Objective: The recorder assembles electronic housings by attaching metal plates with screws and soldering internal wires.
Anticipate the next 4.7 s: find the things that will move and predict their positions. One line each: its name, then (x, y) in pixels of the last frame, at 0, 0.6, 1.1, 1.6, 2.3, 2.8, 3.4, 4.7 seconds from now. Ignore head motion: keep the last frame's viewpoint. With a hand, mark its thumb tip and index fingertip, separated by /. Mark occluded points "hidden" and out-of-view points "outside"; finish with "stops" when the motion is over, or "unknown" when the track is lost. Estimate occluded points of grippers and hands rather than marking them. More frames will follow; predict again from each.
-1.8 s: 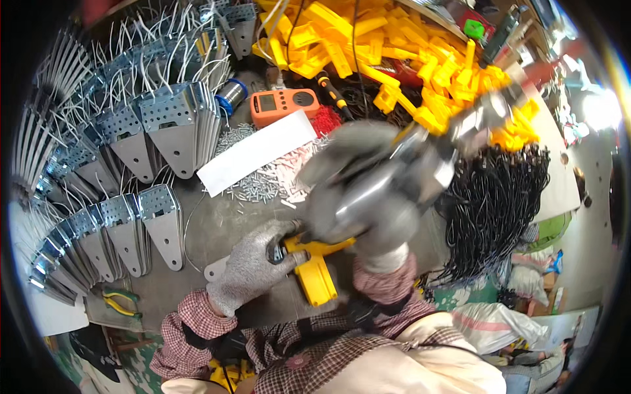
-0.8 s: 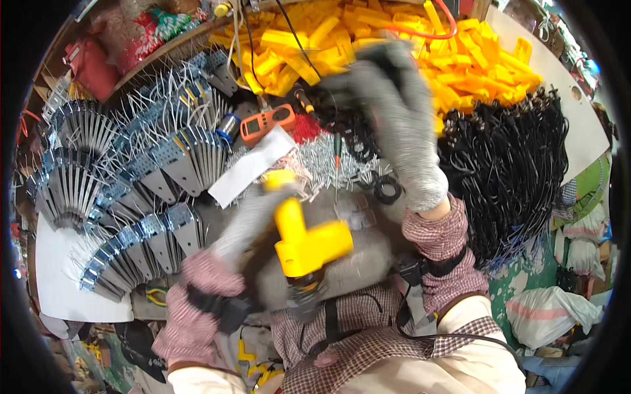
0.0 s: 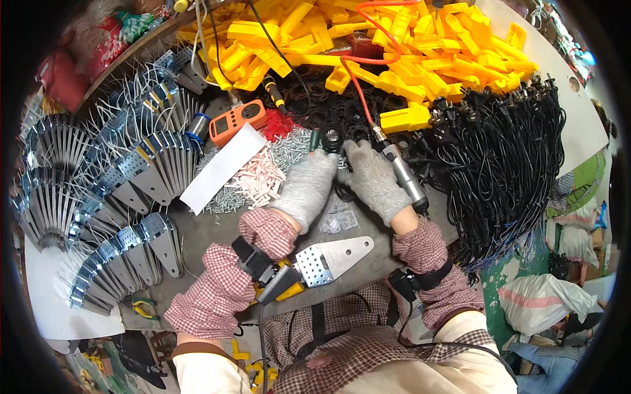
silver pneumatic screwdriver: (404, 177) (404, 177) (404, 177) (404, 177) (404, 177) (404, 177) (397, 159) (355, 212)
assembled yellow tool with metal plate and cord: (288, 276) (288, 276) (288, 276) (295, 273) (293, 273) (289, 271) (264, 267) (263, 260)
left hand: (327, 173)/(328, 165) (302, 206)/(302, 199) (302, 260)/(301, 255) (301, 297)/(297, 260) (305, 296)/(300, 256) (307, 284)/(290, 258) (292, 271)/(274, 248) (294, 276)/(277, 252)
right hand: (342, 170)/(351, 154) (333, 147)/(329, 139) (329, 281)/(316, 273) (320, 281)/(316, 271) (312, 286)/(298, 269) (337, 265)/(330, 249) (400, 174)/(406, 138) (357, 190)/(353, 180)

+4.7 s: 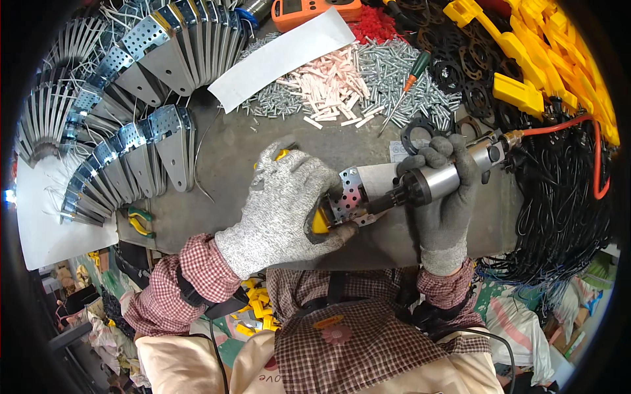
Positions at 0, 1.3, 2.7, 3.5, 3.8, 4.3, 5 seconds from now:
silver pneumatic screwdriver: (449, 177) (444, 156) (457, 177) (443, 185) (442, 186) (442, 183) (436, 182)
assembled yellow tool with metal plate and cord: (319, 212) (320, 202) (307, 240) stops
left hand: (340, 228)/(330, 191) (324, 200)/(327, 186) (276, 259)/(249, 234) (283, 265)/(261, 236) stops
right hand: (462, 151)/(458, 136) (466, 134)/(454, 108) (488, 160)/(480, 129) (466, 168)/(460, 142) stops

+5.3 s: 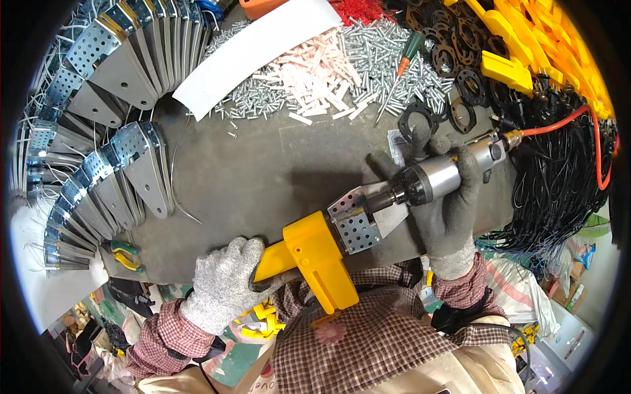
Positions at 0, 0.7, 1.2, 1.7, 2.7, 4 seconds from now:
silver pneumatic screwdriver: (444, 174) (444, 175) (455, 199) (447, 204) (497, 138) (497, 138)
assembled yellow tool with metal plate and cord: (312, 242) (309, 237) (307, 238) (304, 237) hidden (288, 184)
white sheet of green stickers: (253, 51) (253, 51) (253, 51) (253, 51) (253, 51) (210, 42)
left hand: (284, 276)/(260, 248) (281, 271)/(256, 244) (278, 269)/(256, 243) (277, 269)/(255, 242) (322, 241)/(323, 217) (191, 55)/(187, 50)
right hand: (472, 159)/(461, 137) (465, 156)/(449, 129) (481, 182)/(469, 156) (474, 184)/(448, 152) (175, 255)/(148, 256) outside

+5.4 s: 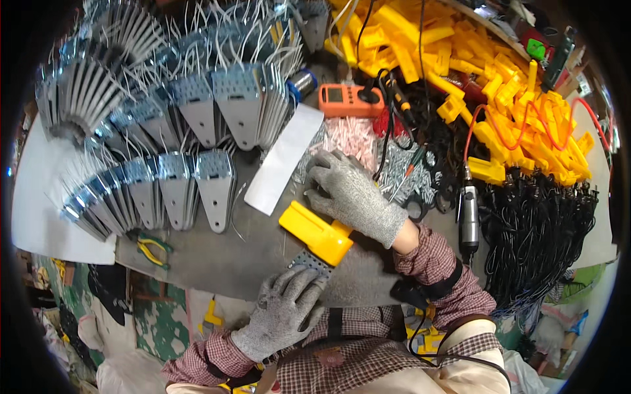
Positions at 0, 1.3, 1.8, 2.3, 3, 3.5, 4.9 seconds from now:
assembled yellow tool with metal plate and cord: (325, 241) (226, 359) hidden hidden hidden hidden hidden
metal plate with perforated bracket: (215, 187) (215, 187) (215, 187) (179, 183) (360, 242) (375, 242) (355, 244)
black ring gasket: (415, 208) (415, 208) (415, 208) (415, 208) (418, 195) (280, 259) (316, 261)
left hand: (314, 309)/(321, 280) (248, 362)/(242, 356) (178, 286)/(161, 278) (235, 212)/(243, 182) (355, 285)/(344, 217) (299, 278)/(292, 229) (329, 281)/(325, 230)
right hand: (312, 194)/(314, 181) (317, 346)/(288, 330) (305, 317)/(299, 310) (301, 330)/(291, 323) (410, 211)/(417, 204) (317, 261)/(313, 240) (481, 59)/(486, 58)

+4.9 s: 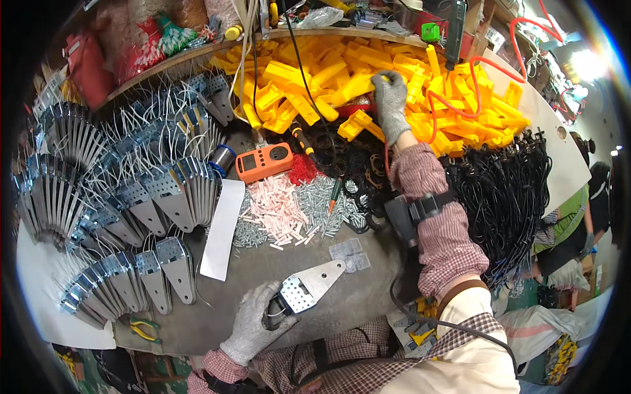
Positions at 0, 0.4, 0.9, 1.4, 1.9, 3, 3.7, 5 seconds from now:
metal plate with perforated bracket: (310, 285) (299, 281) (314, 292) (316, 290) (309, 298) (335, 275) (334, 275) (308, 296)
yellow plastic housing half: (357, 86) (210, 281) (272, 313) (273, 313) hidden hidden hidden (277, 320)
left hand: (296, 322)/(276, 281) (254, 298)/(249, 271) (271, 327)/(274, 292) (290, 344)/(279, 284) (282, 344)/(280, 293) (269, 338)/(276, 293) (266, 336)/(273, 293) (297, 353)/(298, 303)
right hand: (375, 76)/(381, 72) (313, 321)/(293, 311) (341, 249)/(343, 233) (345, 229)/(343, 220) (294, 276)/(294, 263) (266, 286)/(265, 274) (264, 281)/(264, 271) (306, 295)/(289, 280)

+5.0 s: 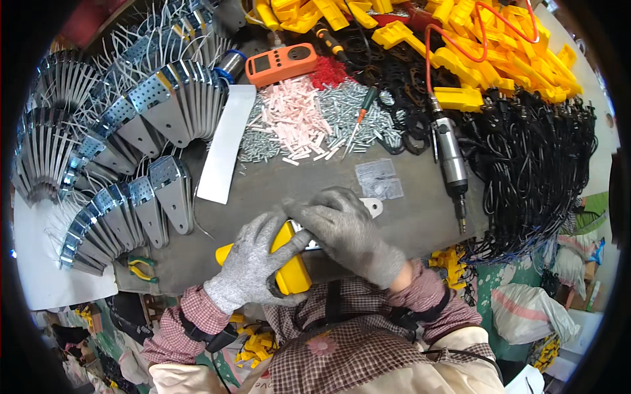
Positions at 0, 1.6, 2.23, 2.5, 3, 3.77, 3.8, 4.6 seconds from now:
silver pneumatic screwdriver: (449, 158) (449, 158) (404, 179) (389, 182) (385, 184) (391, 192) (391, 192) (425, 126)
metal plate with perforated bracket: (320, 227) (310, 220) (327, 222) (327, 224) (326, 225) (320, 216) (320, 216) (278, 229)
yellow plastic housing half: (281, 254) (272, 258) (285, 256) (288, 259) (290, 259) (292, 264) (292, 264) (334, 259)
left hand: (302, 295)/(308, 234) (293, 289)/(294, 236) (301, 292)/(310, 235) (304, 295)/(310, 237) (308, 297)/(313, 240) (312, 294)/(301, 223) (312, 294)/(300, 223) (293, 255)/(279, 268)
right hand: (317, 225)/(298, 204) (351, 227)/(349, 199) (421, 158)/(413, 135) (402, 162)/(396, 146) (399, 164)/(395, 146) (401, 171)/(399, 151) (401, 171)/(398, 152) (440, 122)/(443, 103)

